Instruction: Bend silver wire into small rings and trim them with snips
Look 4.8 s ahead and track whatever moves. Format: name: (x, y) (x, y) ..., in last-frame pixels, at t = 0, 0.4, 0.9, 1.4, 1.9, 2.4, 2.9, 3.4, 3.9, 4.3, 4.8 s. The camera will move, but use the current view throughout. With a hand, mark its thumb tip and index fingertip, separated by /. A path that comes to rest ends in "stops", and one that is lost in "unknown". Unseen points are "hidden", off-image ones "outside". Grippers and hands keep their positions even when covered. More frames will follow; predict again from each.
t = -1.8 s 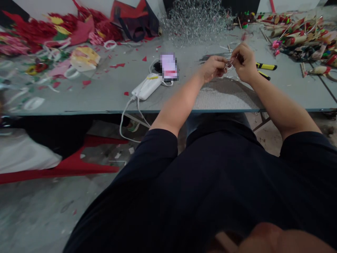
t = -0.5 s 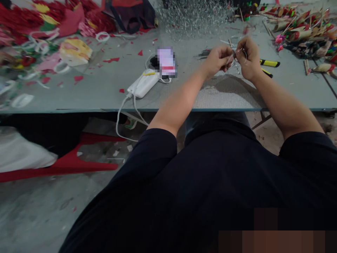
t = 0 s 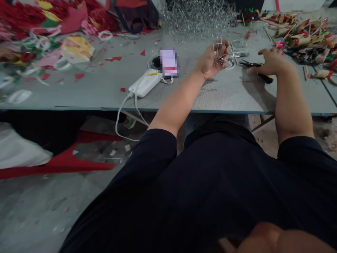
yellow and black pliers: (257, 67) (255, 64) (252, 50) (245, 50) (243, 49) (242, 50) (244, 53) stops
silver wire ring frame: (222, 54) (216, 46) (216, 48) (220, 52) (220, 49) (223, 49) (225, 52) (225, 52) (225, 53) (227, 53) (223, 52)
left hand: (230, 38)/(225, 45) (221, 36)/(219, 36) (222, 34)/(221, 38) (221, 44)/(220, 45) (226, 38)/(219, 44) (226, 40)/(222, 44) (230, 43)/(222, 46) (229, 47)/(224, 47) (229, 41)/(224, 48) (228, 42)/(222, 46) (226, 38)/(219, 46)
right hand: (249, 71)/(257, 58) (254, 69)/(260, 65) (247, 65)/(249, 56) (244, 67)/(243, 56) (235, 65)/(242, 54) (236, 65)/(242, 53) (244, 70)/(244, 55) (246, 72)/(245, 58) (245, 72)/(246, 59) (243, 71)/(244, 56) (243, 70)/(242, 54)

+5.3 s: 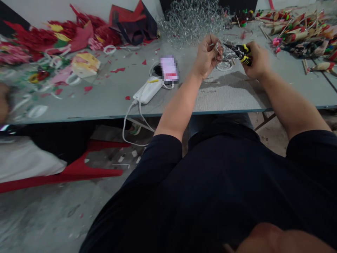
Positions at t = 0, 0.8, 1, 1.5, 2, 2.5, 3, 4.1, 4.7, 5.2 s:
yellow and black pliers: (242, 53) (241, 55) (241, 55) (255, 49) (266, 67) stops
silver wire ring frame: (220, 52) (220, 55) (218, 55) (215, 55) (227, 71) (228, 65) (233, 68) (230, 72) (231, 75) (231, 76)
left hand: (223, 43)/(215, 47) (224, 46)/(217, 51) (230, 46)/(221, 54) (219, 50)/(219, 47) (231, 62)/(226, 65) (224, 52)/(225, 58) (229, 65)/(226, 64) (230, 69)/(225, 67) (225, 71)/(225, 74) (215, 62)/(211, 62)
right hand: (238, 67)/(239, 51) (239, 70)/(241, 57) (236, 70)/(241, 58) (249, 68)/(255, 49) (239, 70)/(244, 58) (226, 62)/(238, 64) (225, 60)/(236, 64) (229, 66)/(229, 66) (220, 72)/(227, 71) (223, 71)/(230, 69)

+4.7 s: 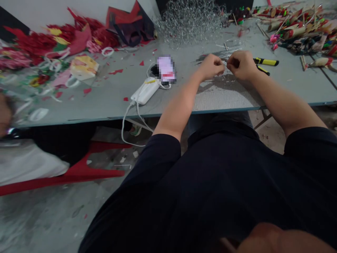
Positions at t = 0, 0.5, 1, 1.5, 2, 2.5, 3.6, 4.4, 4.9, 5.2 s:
yellow and black pliers: (258, 64) (258, 64) (258, 64) (249, 58) (235, 52) (235, 54) hidden (261, 49) hidden hidden
short silver wire piece: hidden hidden hidden (215, 58) (215, 55) (215, 48) (218, 41) (220, 48) (220, 51) (218, 58)
left hand: (222, 69)/(222, 73) (212, 61)/(208, 60) (218, 73)/(219, 67) (230, 59)/(220, 61) (230, 44)/(219, 59) (238, 48)/(230, 55) (218, 34)/(217, 47) (221, 35)/(217, 56) (224, 46)/(216, 54) (226, 60)/(216, 58)
right hand: (217, 71)/(224, 69) (220, 69)/(227, 67) (242, 75)/(248, 50) (251, 65)/(249, 56) (236, 64)/(236, 55) (234, 65)/(234, 54) (228, 77)/(238, 69) (232, 83)/(242, 81) (244, 71)/(242, 69) (247, 61)/(251, 56)

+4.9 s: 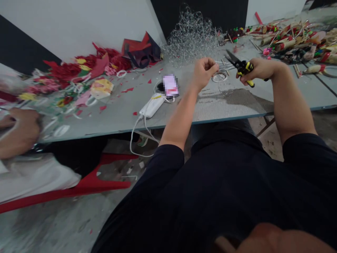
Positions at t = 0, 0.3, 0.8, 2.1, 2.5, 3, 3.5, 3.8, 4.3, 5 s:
yellow and black pliers: (242, 67) (244, 60) (242, 63) (232, 71) (231, 70) (231, 71) (234, 82) (237, 80) (248, 73) (254, 75)
short silver wire piece: (217, 66) (216, 72) (215, 72) (213, 59) (213, 59) (211, 59) (213, 68) (217, 65) (210, 71) (218, 76)
left hand: (220, 62)/(214, 70) (223, 73)/(214, 73) (219, 76)/(211, 76) (211, 58)/(212, 63) (210, 59)/(211, 64) (211, 58)/(210, 61) (214, 60)/(210, 70) (218, 57)/(212, 68) (216, 66)/(208, 73) (221, 81)/(216, 80)
right hand: (241, 82)/(239, 80) (244, 72)/(246, 68) (242, 73)/(245, 69) (219, 87)/(212, 89) (219, 82)/(217, 84) (225, 85)/(231, 81) (235, 98)/(234, 94) (230, 90)/(235, 90) (239, 83)/(246, 76) (221, 66)/(221, 69)

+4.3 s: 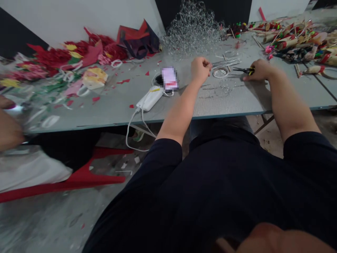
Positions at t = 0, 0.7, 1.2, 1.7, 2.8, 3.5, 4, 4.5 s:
yellow and black pliers: (249, 71) (256, 73) stops
short silver wire piece: (211, 66) (219, 72) (219, 69) (225, 65) stops
left hand: (218, 62)/(210, 69) (223, 78)/(217, 76) (226, 69)/(218, 72) (227, 67)/(219, 70) (220, 66)/(217, 68) (221, 68)/(218, 72) stops
right hand: (239, 80)/(247, 74) (223, 61)/(223, 65) (226, 64)/(222, 72) (224, 70)/(213, 75) (229, 61)/(230, 62) (226, 63)/(233, 62) unknown

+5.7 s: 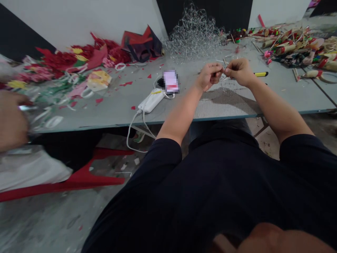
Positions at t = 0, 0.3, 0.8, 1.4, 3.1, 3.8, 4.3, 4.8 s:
yellow and black pliers: (254, 77) (254, 77) (254, 77) (254, 77) (254, 77) (247, 75) (236, 70) (234, 71)
silver wire ring frame: (226, 89) (226, 89) (226, 88) (226, 76) (220, 78) (218, 75) stops
short silver wire piece: (224, 70) (227, 73) (231, 72) (229, 72) (220, 76) hidden hidden hidden
left hand: (225, 61)/(219, 73) (227, 66)/(224, 75) (229, 86)/(231, 81) (222, 78)/(226, 77) (218, 68)/(219, 76) (217, 63)/(216, 74) (214, 61)/(213, 73) (216, 58)/(213, 72)
right hand: (213, 73)/(228, 73) (219, 77)/(230, 76) (229, 76)/(235, 71) (224, 75)/(234, 73) (210, 83)/(220, 75) (245, 83)/(250, 77) (240, 78)/(239, 67) (240, 78)/(236, 65)

